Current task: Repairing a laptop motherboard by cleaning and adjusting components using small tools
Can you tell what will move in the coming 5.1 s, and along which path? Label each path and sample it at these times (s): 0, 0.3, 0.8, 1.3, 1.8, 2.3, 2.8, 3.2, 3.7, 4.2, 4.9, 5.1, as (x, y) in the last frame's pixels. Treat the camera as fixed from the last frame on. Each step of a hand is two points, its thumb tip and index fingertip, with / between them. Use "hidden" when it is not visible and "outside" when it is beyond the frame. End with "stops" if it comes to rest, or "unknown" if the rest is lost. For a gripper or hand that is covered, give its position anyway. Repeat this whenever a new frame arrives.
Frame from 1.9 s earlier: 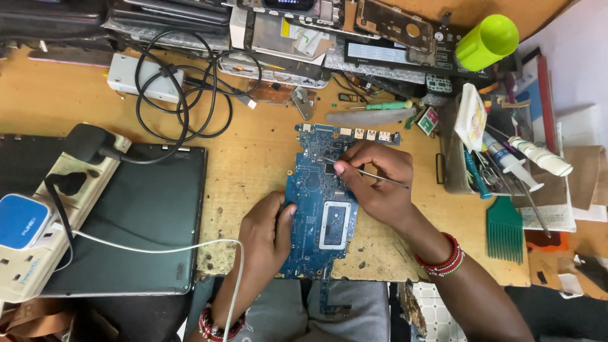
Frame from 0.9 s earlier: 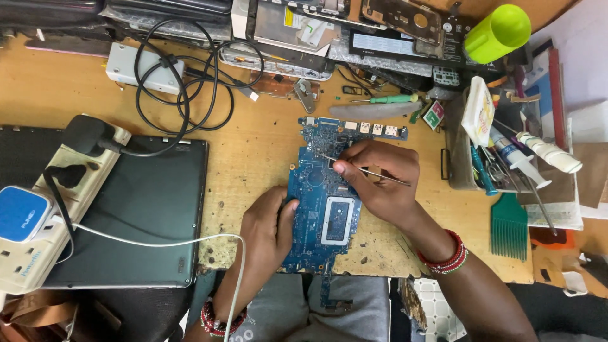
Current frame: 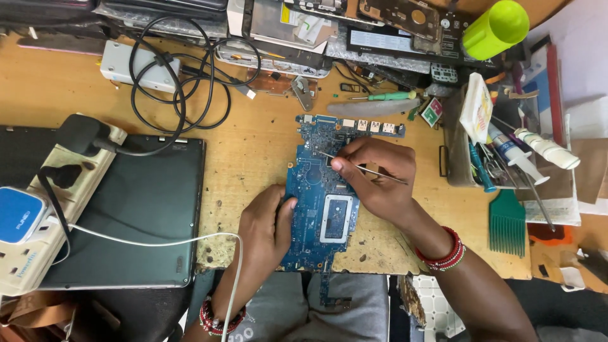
metal tweezers: (364, 168) (363, 165) (375, 143) (363, 163) (353, 175) (334, 155) (310, 199) (299, 186) (267, 185) (308, 183) (311, 190) (310, 183)
left hand: (292, 199)/(296, 201) (295, 199)/(298, 202) (293, 197)/(292, 205) (290, 200)/(290, 211) (308, 200)/(283, 178) (305, 197)/(286, 173) (315, 215)/(300, 206) (291, 196)/(292, 199) (256, 195)/(270, 202) (289, 209)/(295, 202) (294, 215)/(302, 208) (292, 213)/(298, 202)
right hand: (334, 155)/(343, 171) (333, 155)/(343, 169) (363, 133)/(329, 122) (343, 158)/(324, 142) (334, 160)/(313, 142) (333, 147)/(324, 129) (305, 171)/(292, 145) (329, 160)/(291, 138) (342, 165)/(282, 146) (316, 174)/(301, 137) (317, 182)/(303, 136) (317, 183)/(304, 136)

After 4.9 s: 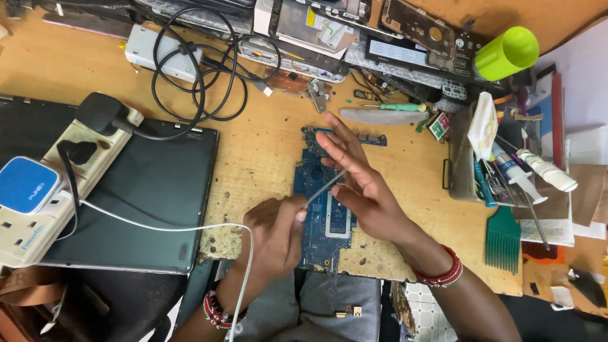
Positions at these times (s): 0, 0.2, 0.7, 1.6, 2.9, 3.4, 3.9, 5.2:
metal tweezers: (320, 191) (320, 184) (314, 181) (302, 171) (313, 183) (313, 177) (314, 178) (373, 154)
left hand: (302, 213)/(309, 208) (300, 211)/(305, 202) (296, 208)/(301, 201) (286, 201)/(293, 199) (290, 203)/(301, 202) (288, 201)/(298, 203) (289, 201)/(298, 203) (307, 196)/(298, 167)
right hand: (328, 183)/(318, 137) (327, 185)/(319, 137) (328, 185)/(320, 137) (338, 172)/(350, 178) (347, 159)/(341, 155) (402, 125)/(403, 99) (460, 97)/(422, 98) (372, 151)/(361, 131)

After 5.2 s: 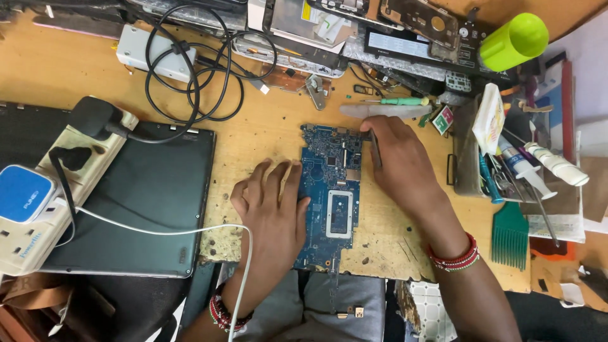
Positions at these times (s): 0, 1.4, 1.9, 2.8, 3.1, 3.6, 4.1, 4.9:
blue laptop motherboard: (329, 197) (325, 179) stops
metal tweezers: (375, 149) (425, 133) (364, 174) (369, 172) (367, 174) (367, 177) (366, 176) (370, 171)
left hand: (308, 195)/(299, 165) (289, 193)/(291, 186) stops
right hand: (374, 146)/(363, 126) (404, 128)/(403, 125) (342, 170)/(349, 170) (341, 170)/(349, 171) (340, 173)/(349, 174) (338, 177)/(349, 176) (341, 174)/(341, 176) (344, 168)/(341, 170)

